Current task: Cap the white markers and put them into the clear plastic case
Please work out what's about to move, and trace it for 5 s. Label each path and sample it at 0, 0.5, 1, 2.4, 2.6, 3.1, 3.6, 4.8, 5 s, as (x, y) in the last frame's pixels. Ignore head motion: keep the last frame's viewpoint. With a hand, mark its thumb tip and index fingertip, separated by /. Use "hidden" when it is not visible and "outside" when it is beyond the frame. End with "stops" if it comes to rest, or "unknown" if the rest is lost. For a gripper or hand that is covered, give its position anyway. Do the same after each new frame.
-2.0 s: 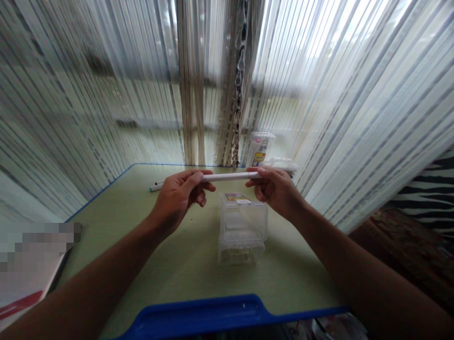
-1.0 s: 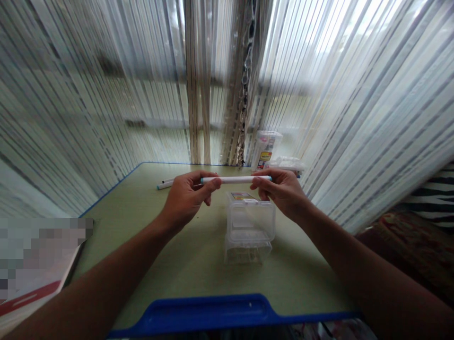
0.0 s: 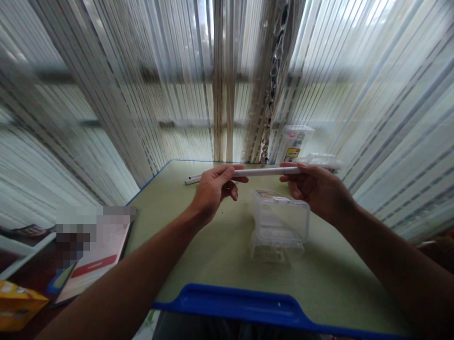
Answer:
left hand: (238, 168)/(245, 169) (236, 169)/(245, 171) (248, 177)/(247, 176) (237, 171)/(245, 172) (235, 170)/(245, 172) (242, 173)/(246, 173) (254, 181)/(246, 180) (238, 171)/(247, 174) (237, 171)/(246, 173)
right hand: (296, 166)/(283, 167) (293, 165)/(283, 167) (281, 173)/(278, 172) (287, 170)/(279, 169) (292, 169)/(280, 169) (288, 169)/(280, 169) (276, 180)/(276, 178) (288, 169)/(278, 171) (288, 168)/(279, 172)

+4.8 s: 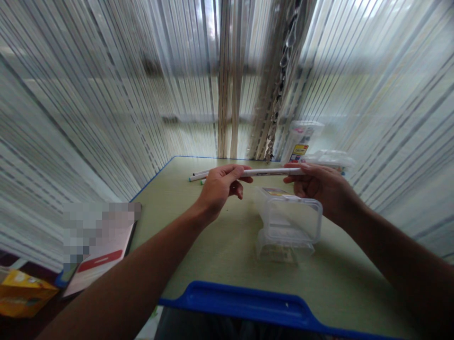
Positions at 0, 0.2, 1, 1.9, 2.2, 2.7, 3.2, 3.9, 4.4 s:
left hand: (245, 167)/(254, 170) (244, 167)/(253, 169) (241, 166)/(253, 170) (261, 179)/(254, 180) (261, 179)/(255, 180) (254, 171)/(254, 174) (245, 169)/(254, 171) (242, 167)/(252, 170) (253, 170)/(253, 173)
right hand: (298, 166)/(287, 168) (299, 165)/(288, 168) (299, 165)/(287, 167) (285, 178)/(284, 178) (285, 176)/(284, 178) (289, 171)/(286, 173) (294, 167)/(289, 171) (300, 166)/(287, 168) (293, 169)/(288, 170)

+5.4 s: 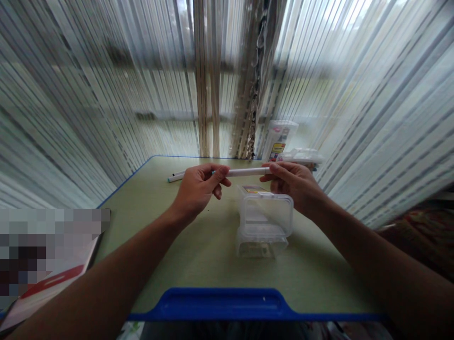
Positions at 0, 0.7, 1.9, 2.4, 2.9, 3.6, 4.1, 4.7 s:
left hand: (231, 168)/(231, 174) (231, 170)/(231, 172) (231, 172)/(230, 169) (233, 173)/(229, 167) (239, 177)/(234, 169) (245, 186)/(244, 171) (246, 186)/(244, 170) (241, 181)/(242, 167)
right hand: (269, 165)/(263, 169) (264, 172)/(262, 172) (270, 166)/(270, 168) (268, 171)/(268, 168) (266, 173)/(264, 171) stops

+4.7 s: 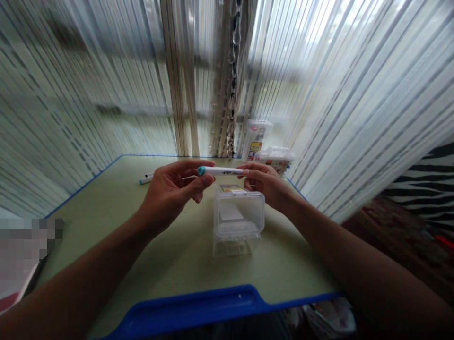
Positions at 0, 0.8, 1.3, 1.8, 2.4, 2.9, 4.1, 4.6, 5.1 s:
white marker with teal ends: (224, 171) (223, 171) (229, 174) (230, 176) (222, 173) (224, 179) (231, 175) (232, 174) (236, 166)
left hand: (215, 181)/(216, 167) (212, 177)/(206, 173) (215, 188)/(213, 183) (215, 184)/(214, 180) (216, 177)/(210, 169) (220, 188)/(217, 179) (212, 185)/(211, 182) (214, 184)/(215, 181) (214, 179)/(216, 176)
right hand: (242, 174)/(240, 171) (241, 170)/(242, 170) (243, 172)/(243, 167) (242, 180)/(237, 171) (240, 176)/(239, 174) (236, 181)/(234, 177) (240, 181)/(239, 170) (242, 182)/(238, 169) (245, 171)/(242, 158)

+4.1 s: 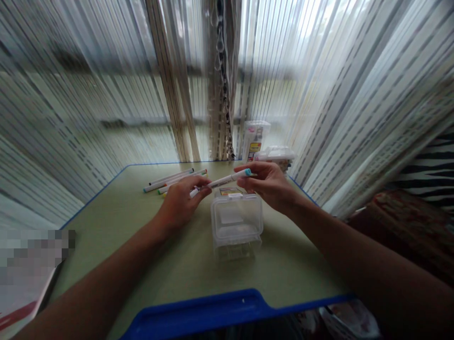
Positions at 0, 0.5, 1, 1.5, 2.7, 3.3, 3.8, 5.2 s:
white marker with teal ends: (228, 178) (230, 178) (231, 170) (180, 171) (199, 160) (203, 179) (200, 184) (203, 155)
left hand: (212, 189)/(211, 187) (213, 188)/(214, 185) (212, 183)/(214, 180) (185, 179)/(198, 167) (181, 178)/(179, 166) (189, 192)/(172, 179) (196, 197)/(164, 193) (198, 179)/(198, 177)
right hand: (237, 184)/(236, 173) (238, 185)/(234, 172) (238, 174)/(236, 162) (168, 183)/(142, 158) (221, 138)/(219, 140) (217, 175)/(214, 173) (215, 176)/(212, 181) (194, 145)/(198, 136)

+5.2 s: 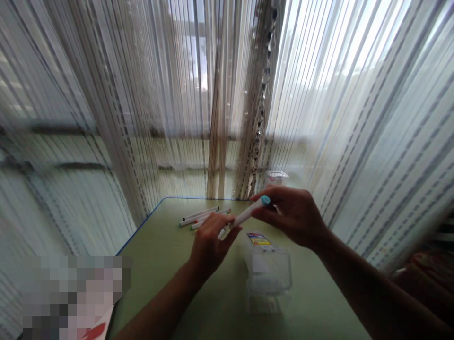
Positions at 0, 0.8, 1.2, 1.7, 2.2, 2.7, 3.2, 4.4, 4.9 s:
white marker with teal ends: (248, 212) (249, 206) (249, 207) (251, 204) (258, 220) (285, 260) (308, 275) (300, 282) (292, 281)
left hand: (238, 227)/(238, 225) (232, 224)/(237, 217) (235, 226)/(237, 216) (232, 225)/(235, 214) (224, 223)/(231, 226) (224, 238)/(235, 230) (228, 235)/(235, 231) (237, 240)/(241, 234) (246, 249)/(251, 241)
right hand: (251, 213)/(251, 204) (261, 186)/(261, 194) (262, 186)/(262, 192) (264, 189)/(264, 192) (280, 224)/(274, 214) (367, 302)/(338, 287) outside/(373, 311) (377, 327)/(346, 305) (332, 313)/(315, 291)

